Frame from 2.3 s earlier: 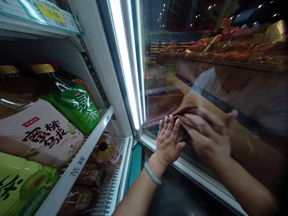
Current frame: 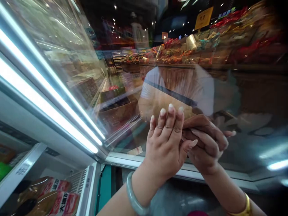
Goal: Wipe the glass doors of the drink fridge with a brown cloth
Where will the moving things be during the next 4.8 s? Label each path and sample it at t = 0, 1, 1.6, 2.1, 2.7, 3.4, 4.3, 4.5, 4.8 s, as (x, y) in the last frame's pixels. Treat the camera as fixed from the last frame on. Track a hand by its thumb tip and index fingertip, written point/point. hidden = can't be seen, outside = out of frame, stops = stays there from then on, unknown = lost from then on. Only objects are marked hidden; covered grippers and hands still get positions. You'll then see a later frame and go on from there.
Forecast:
left hand: (193, 144)/(181, 114) outside unknown

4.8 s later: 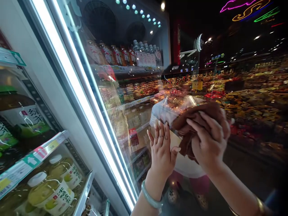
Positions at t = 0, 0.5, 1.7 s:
brown cloth: (196, 125) (170, 116) (146, 104)
left hand: (177, 149)/(166, 126) (157, 150)/(147, 130) (152, 122)/(136, 104)
right hand: (195, 132)/(187, 123) (170, 126)/(163, 118) (146, 100)/(137, 93)

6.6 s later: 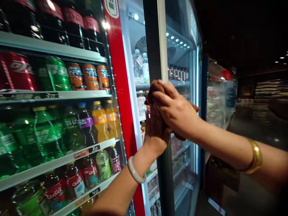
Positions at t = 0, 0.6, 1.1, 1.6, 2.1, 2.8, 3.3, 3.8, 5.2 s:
brown cloth: (164, 102) (147, 115) (140, 111) (150, 114) (157, 113) (155, 109) (157, 106) (163, 107) hidden
glass fridge door with beige frame: (178, 132) (171, 122) (161, 113) stops
left hand: (172, 128)/(159, 106) (159, 134)/(149, 125) (156, 131)/(143, 120) (162, 130)/(152, 118) (160, 118)/(163, 108) (155, 113)/(160, 103) (156, 110)/(160, 100) (163, 112)/(166, 102) (180, 119)/(175, 110)
right hand: (159, 104)/(150, 99) (146, 122)/(144, 113) (143, 118)/(139, 113) (152, 125)/(155, 114) (166, 116)/(166, 106) (163, 117)/(160, 112) unknown

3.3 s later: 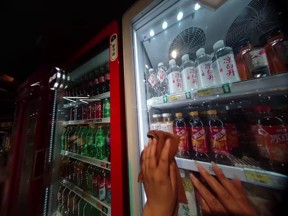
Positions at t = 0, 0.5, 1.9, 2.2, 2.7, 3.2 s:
brown cloth: (161, 153) (181, 161) hidden (275, 214) outside hidden
left hand: (164, 160)/(167, 142) (187, 174)/(191, 153) outside/(228, 205) outside/(217, 190) outside/(234, 202) outside/(239, 206)

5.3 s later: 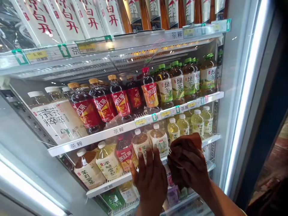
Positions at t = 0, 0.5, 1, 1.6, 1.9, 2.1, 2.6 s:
brown cloth: (184, 153) (218, 123) (231, 117) (247, 111) (263, 106) (256, 105) (262, 97)
left hand: (159, 164)/(156, 151) (197, 150)/(197, 132) (221, 139)/(220, 121) (239, 133)/(242, 115) (247, 129)/(248, 111) (249, 129)/(247, 112) (254, 116)/(254, 97)
right hand: (179, 162)/(172, 158) (206, 135)/(204, 130) unknown

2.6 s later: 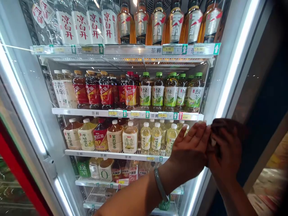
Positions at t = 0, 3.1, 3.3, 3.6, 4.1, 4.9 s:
brown cloth: (223, 132) (178, 67) (162, 87) (157, 61) (130, 56) (66, 87)
left hand: (205, 148)/(210, 127) (151, 88)/(154, 66) (145, 89)/(146, 67) (134, 84)/(134, 63) (107, 85)/(110, 65) (54, 84)/(48, 62)
right hand: (210, 143)/(214, 131) (161, 73)/(161, 59) (154, 92)/(148, 80) (143, 67)/(142, 41) (111, 60)/(115, 43) (71, 90)/(50, 82)

